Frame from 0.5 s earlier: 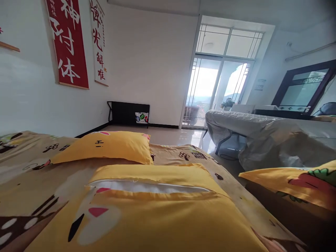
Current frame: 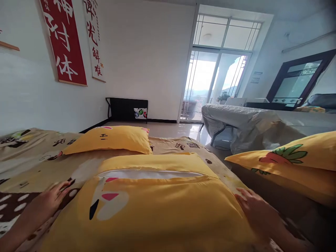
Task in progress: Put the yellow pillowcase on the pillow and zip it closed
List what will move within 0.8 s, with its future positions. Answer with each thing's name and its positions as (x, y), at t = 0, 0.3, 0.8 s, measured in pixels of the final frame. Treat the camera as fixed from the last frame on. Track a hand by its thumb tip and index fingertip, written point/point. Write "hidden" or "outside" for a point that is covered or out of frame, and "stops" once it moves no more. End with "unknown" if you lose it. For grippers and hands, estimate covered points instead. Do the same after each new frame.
pillow in yellow zippered pillowcase: (152, 203) (155, 199) (151, 193)
left hand: (73, 187)/(73, 186) (117, 186)/(114, 188) (107, 156)/(103, 157)

